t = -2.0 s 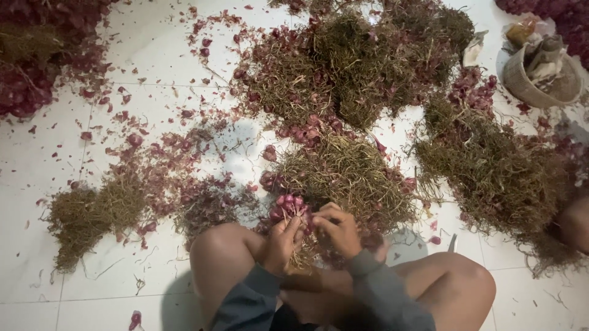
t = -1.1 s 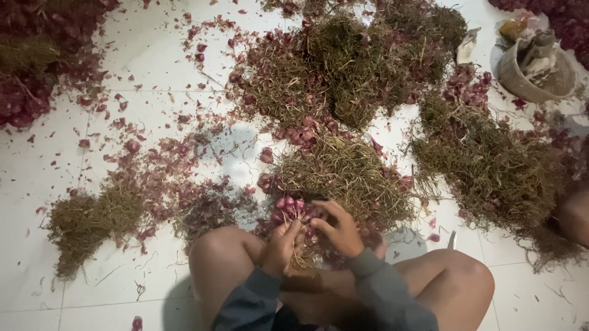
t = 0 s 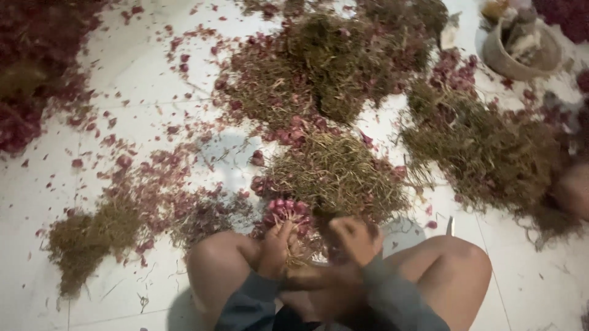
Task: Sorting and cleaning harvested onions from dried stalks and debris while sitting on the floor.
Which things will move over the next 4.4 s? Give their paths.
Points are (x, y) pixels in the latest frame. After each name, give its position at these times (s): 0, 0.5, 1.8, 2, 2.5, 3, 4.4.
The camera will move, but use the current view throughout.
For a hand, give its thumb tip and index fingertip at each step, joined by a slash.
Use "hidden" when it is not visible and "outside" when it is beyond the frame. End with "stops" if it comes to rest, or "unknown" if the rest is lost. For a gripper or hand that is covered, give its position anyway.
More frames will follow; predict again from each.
bunch of red onions with dried stalks: (288, 215) (300, 222) (305, 238) (281, 228) (276, 211) (280, 217) (295, 233)
left hand: (288, 224)/(294, 232) (297, 239)/(305, 240) (295, 253)/(300, 248) (275, 230)/(280, 238) (266, 213)/(273, 219) (269, 219)/(275, 223) (289, 238)/(296, 242)
right hand: (330, 227)/(328, 229) (299, 234)/(302, 234) (364, 233)/(358, 227) (454, 203)/(449, 198) (421, 205)/(423, 196) (437, 200)/(440, 200) (326, 241)/(321, 221)

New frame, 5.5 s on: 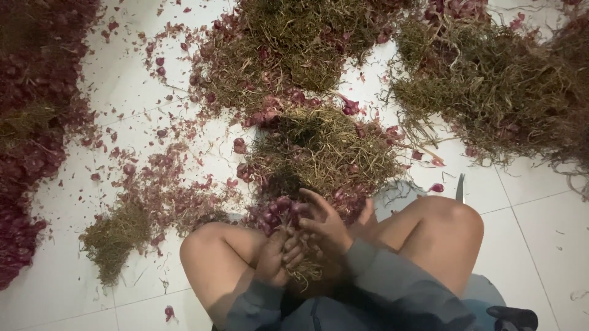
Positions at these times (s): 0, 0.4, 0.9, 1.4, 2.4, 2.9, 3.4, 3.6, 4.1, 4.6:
left hand: (281, 227)/(289, 231) (282, 230)/(289, 236) (294, 230)/(302, 240) (289, 225)/(295, 235) (283, 222)/(287, 234) (292, 225)/(299, 236) (295, 226)/(302, 233) (297, 226)/(302, 237) (297, 227)/(305, 232) (301, 224)/(296, 236)
right hand: (302, 224)/(301, 189) (299, 226)/(301, 188) (293, 235)/(299, 194) (296, 230)/(314, 196) (304, 227)/(303, 215) (300, 234)/(300, 208) (302, 227)/(308, 214) (303, 228)/(310, 212) (307, 238)/(300, 225) (321, 224)/(309, 220)

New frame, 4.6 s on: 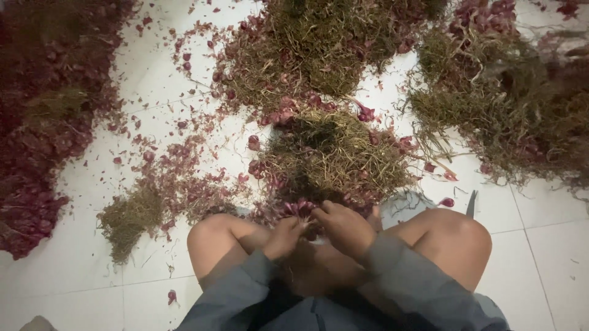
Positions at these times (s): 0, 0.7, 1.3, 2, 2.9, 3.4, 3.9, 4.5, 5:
bunch of red onions with dried stalks: (296, 212) (297, 207) (287, 192) (295, 224) (256, 148) (265, 189) (346, 256) (243, 165) (302, 228)
left hand: (310, 223)/(304, 234) (303, 228)/(300, 235) (280, 220)/(283, 213) (300, 271)/(296, 262) (244, 152)/(242, 152) (239, 186)/(247, 188) (293, 275)/(303, 261) (215, 157)/(217, 150) (282, 246)/(289, 234)
right hand: (331, 224)/(319, 219) (310, 233)/(303, 230) (308, 215)/(298, 205) (323, 190)/(315, 183) (254, 212)/(248, 200) (320, 202)/(319, 194) (307, 165)/(303, 156) (263, 208)/(260, 200) (327, 176)/(329, 169)

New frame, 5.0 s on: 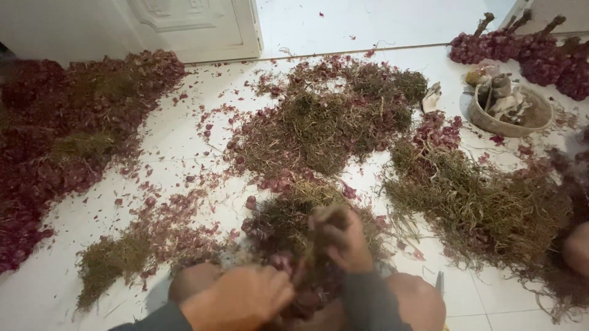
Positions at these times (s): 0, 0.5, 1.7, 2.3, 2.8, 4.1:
bunch of red onions with dried stalks: (293, 278) (290, 203) (299, 219) (260, 228) (278, 279) (259, 261)
left hand: (273, 292)/(281, 282) (296, 215)/(284, 202) (282, 218)/(273, 222) (244, 231)/(244, 223) (254, 284)/(258, 276) (239, 252)/(247, 248)
right hand: (320, 230)/(322, 224) (279, 242)/(277, 226) (287, 253)/(272, 225) (270, 259)/(268, 241) (316, 231)/(296, 226) (289, 278)/(303, 215)

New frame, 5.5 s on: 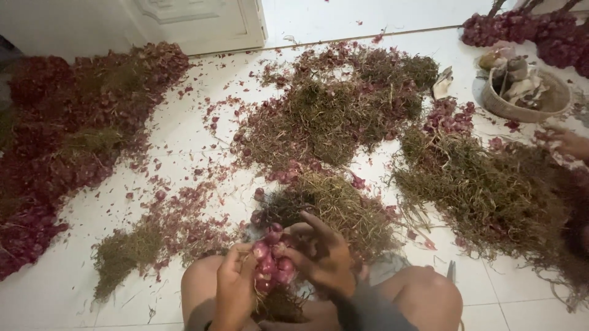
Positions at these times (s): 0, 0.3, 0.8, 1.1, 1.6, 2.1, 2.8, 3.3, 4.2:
bunch of red onions with dried stalks: (271, 259) (280, 259) (269, 256) (263, 257) (264, 251) (259, 252) (258, 247) (260, 253) (251, 245)
left hand: (256, 253)/(263, 248) (263, 258)/(265, 254) (251, 254)/(255, 249) (248, 254)/(254, 247) (252, 261)/(255, 258) (247, 258)/(245, 250) (240, 255)/(241, 245) (244, 256)/(244, 252) (238, 235)/(238, 236)
right hand: (285, 254)/(305, 212) (292, 237)/(307, 208) (278, 247)/(277, 232) (277, 253)/(274, 229) (284, 256)/(275, 233) (285, 262)/(281, 224) (285, 257)/(278, 228) (289, 252)/(278, 232) (289, 234)/(285, 227)

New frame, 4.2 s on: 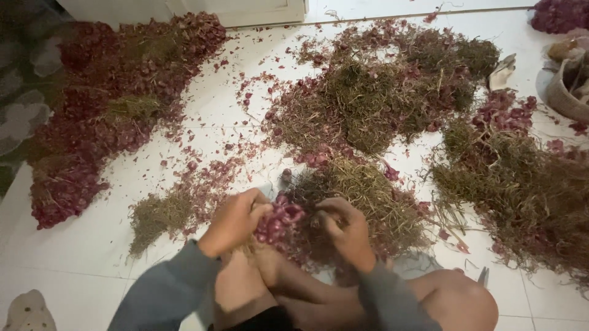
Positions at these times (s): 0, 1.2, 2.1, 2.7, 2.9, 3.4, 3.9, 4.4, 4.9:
bunch of red onions with dried stalks: (277, 222) (364, 195) (312, 244) (409, 224) (490, 232) outside (556, 308) stops
left hand: (266, 210)/(266, 211) (295, 293)/(305, 299) (299, 221)/(312, 220) (316, 310)/(324, 298) (318, 314)/(324, 308) (295, 258)/(297, 247) (262, 200)/(257, 191) (281, 202)/(281, 197) (287, 199)/(287, 197)
right hand: (317, 215)/(314, 208) (361, 195)/(349, 192) (334, 245)/(330, 235) (447, 227)/(450, 217) (517, 237)/(521, 228) outside (557, 271)/(574, 266) (334, 182)/(334, 179) (325, 172)/(328, 161)

